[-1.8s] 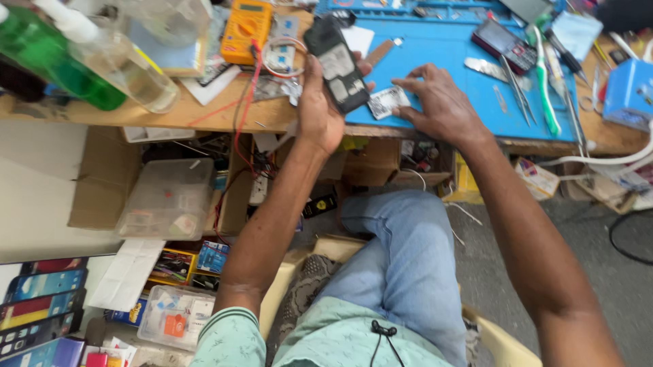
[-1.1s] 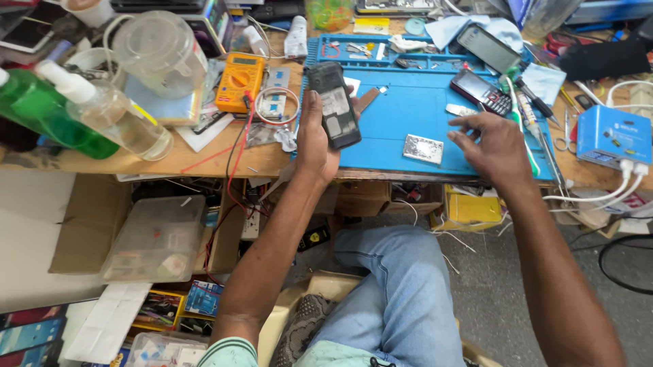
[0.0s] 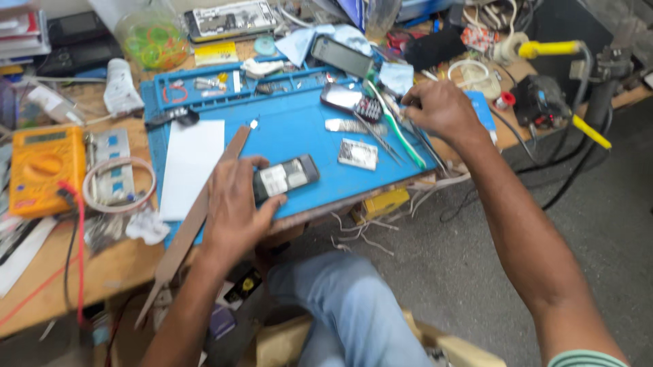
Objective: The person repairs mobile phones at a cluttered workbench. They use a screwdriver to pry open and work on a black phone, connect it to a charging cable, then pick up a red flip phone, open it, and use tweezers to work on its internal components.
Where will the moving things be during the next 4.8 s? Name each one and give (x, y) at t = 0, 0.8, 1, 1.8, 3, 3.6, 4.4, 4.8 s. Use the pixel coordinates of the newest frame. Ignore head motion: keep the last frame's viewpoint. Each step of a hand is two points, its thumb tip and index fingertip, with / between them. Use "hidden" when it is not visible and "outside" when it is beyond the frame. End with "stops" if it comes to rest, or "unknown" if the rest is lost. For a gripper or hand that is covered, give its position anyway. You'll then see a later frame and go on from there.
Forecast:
black and silver precision screwdriver: (413, 106) (403, 47) (320, 82) (293, 100) (270, 133) (218, 154) (241, 140) (218, 160)
left hand: (282, 200)/(262, 163) (238, 176)/(222, 146) (226, 181)/(219, 160) (269, 209)/(230, 160) (285, 207)/(225, 158) stops
right hand: (406, 110)/(407, 102) (386, 68)/(410, 27) (307, 88)/(331, 33) (289, 110)/(307, 62) (270, 144)/(282, 94) (243, 166)/(208, 131) (263, 154)/(261, 90) (245, 171)/(213, 137)

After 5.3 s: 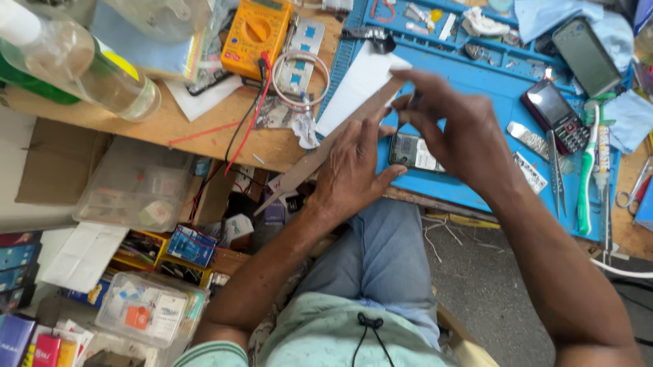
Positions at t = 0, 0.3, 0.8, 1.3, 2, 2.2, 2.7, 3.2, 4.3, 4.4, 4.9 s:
black and silver precision screwdriver: (408, 105) (417, 105) (416, 107) (512, 49) (439, 60) (458, 66) (493, 171) (493, 169) (478, 160) (476, 155) (490, 144)
right hand: (397, 120)/(394, 74) (396, 105)/(417, 59) (395, 107)/(415, 60) (495, 51)/(557, 5) (432, 63)/(470, 13) (453, 65)/(503, 18) (485, 171)/(546, 151) (484, 168)/(545, 149) (461, 161)/(502, 127) (458, 155)/(499, 117) (476, 143)/(530, 108)

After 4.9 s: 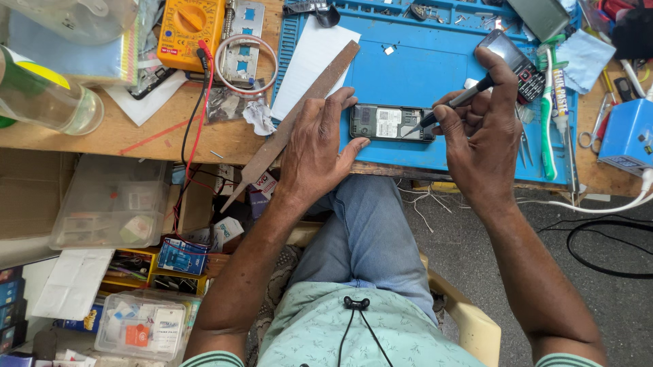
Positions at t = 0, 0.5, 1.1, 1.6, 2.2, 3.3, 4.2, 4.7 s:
black and silver precision screwdriver: (451, 105) (429, 118) (425, 119) (423, 118) (478, 53) (454, 20) (487, 118) (482, 121)
left hand: (365, 143)/(349, 89) (364, 143)/(351, 90) (364, 142)/(353, 92) (362, 140)/(350, 89) (361, 141)/(354, 92) (362, 142)/(356, 97) (350, 148)/(347, 100) (354, 146)/(350, 97)
right hand: (438, 107)/(483, 61) (406, 127)/(429, 86) (406, 132)/(418, 88) (404, 130)/(419, 90) (453, 63)/(510, 16) (451, 17)/outside (480, 115)/(536, 95) (476, 118)/(528, 94)

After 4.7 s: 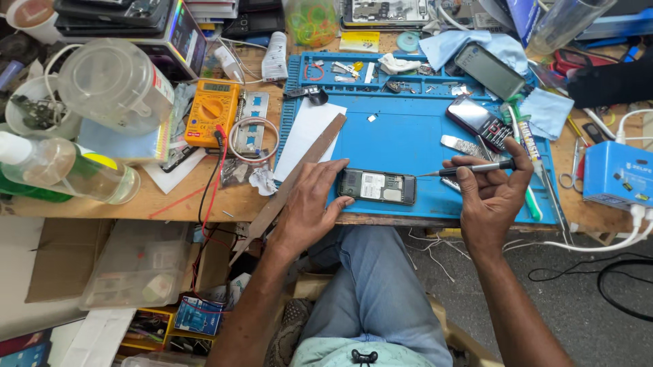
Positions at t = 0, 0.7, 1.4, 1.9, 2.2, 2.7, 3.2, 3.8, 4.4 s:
black and silver precision screwdriver: (467, 169) (467, 173) (465, 177) (439, 156) (444, 157) (436, 150) (433, 153) (437, 151) (407, 83)
left hand: (352, 199)/(344, 157) (402, 218)/(409, 174) (376, 213)/(375, 167) (378, 215)/(373, 171) (378, 210)/(373, 168) (382, 212)/(376, 170) (381, 211)/(376, 167) (379, 209)/(373, 169) (336, 158)/(326, 134)
right hand: (461, 167)/(504, 143) (460, 171)/(506, 152) (457, 175)/(502, 156) (417, 163)/(440, 121) (423, 160)/(440, 121) (421, 161)/(433, 121) (421, 167)/(430, 125) (428, 164)/(436, 130) (402, 82)/(422, 43)

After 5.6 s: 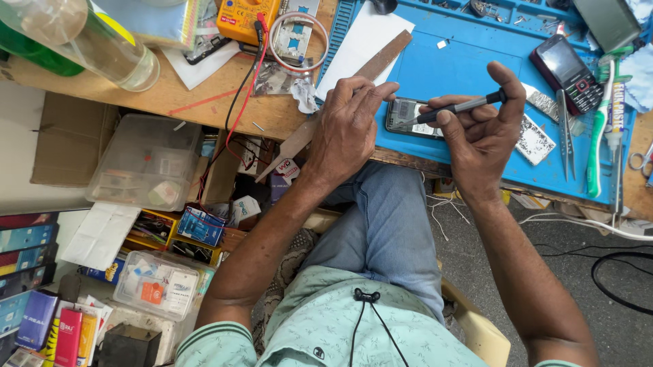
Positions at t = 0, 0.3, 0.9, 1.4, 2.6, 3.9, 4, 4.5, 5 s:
black and silver precision screwdriver: (454, 109) (453, 107) (449, 110) (456, 110) (429, 113) (446, 119) (448, 118) (456, 116) (456, 117)
left hand: (370, 114)/(393, 82) (373, 115)/(394, 83) (381, 133)/(396, 89) (372, 121)/(392, 102) (385, 136)/(399, 99) (390, 128)/(385, 121) (388, 126)/(384, 120) (383, 125)/(382, 116) (383, 126)/(382, 118)
right hand: (442, 112)/(491, 75) (442, 109)/(490, 73) (434, 112)/(482, 75) (442, 112)/(500, 74) (413, 121)/(436, 78) (431, 121)/(484, 81) (434, 123)/(492, 83) (441, 120)/(514, 86) (441, 121)/(514, 87)

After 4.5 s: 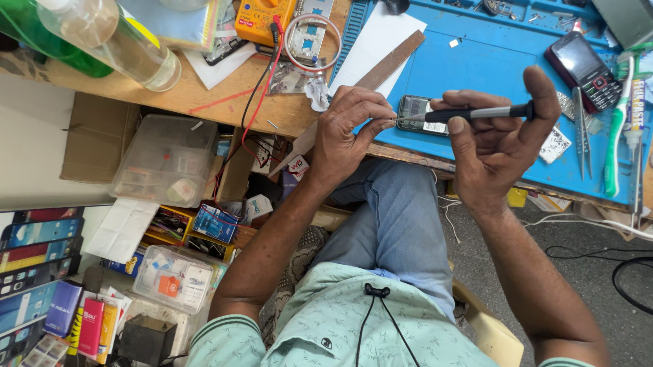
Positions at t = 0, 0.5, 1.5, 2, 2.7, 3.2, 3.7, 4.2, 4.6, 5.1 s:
black and silver precision screwdriver: (467, 114) (467, 114) (444, 106) (421, 98) (421, 100) (417, 100) (414, 103) (411, 102) (525, 9) (508, 10)
left hand: (394, 123)/(393, 115) (394, 124)/(393, 117) (372, 121)/(402, 81) (374, 121)/(402, 80) (392, 127)/(407, 77) (383, 127)/(401, 71) (380, 129)/(396, 82) (383, 128)/(396, 72) (401, 130)/(398, 79) (399, 131)/(397, 82)
right hand: (452, 118)/(527, 83) (452, 119)/(527, 84) (422, 115)/(454, 70) (405, 114)/(413, 66) (404, 106)/(411, 62) (403, 118)/(409, 66) (398, 120)/(397, 69) (399, 115)/(407, 66) (514, 7)/outside (498, 10)/outside

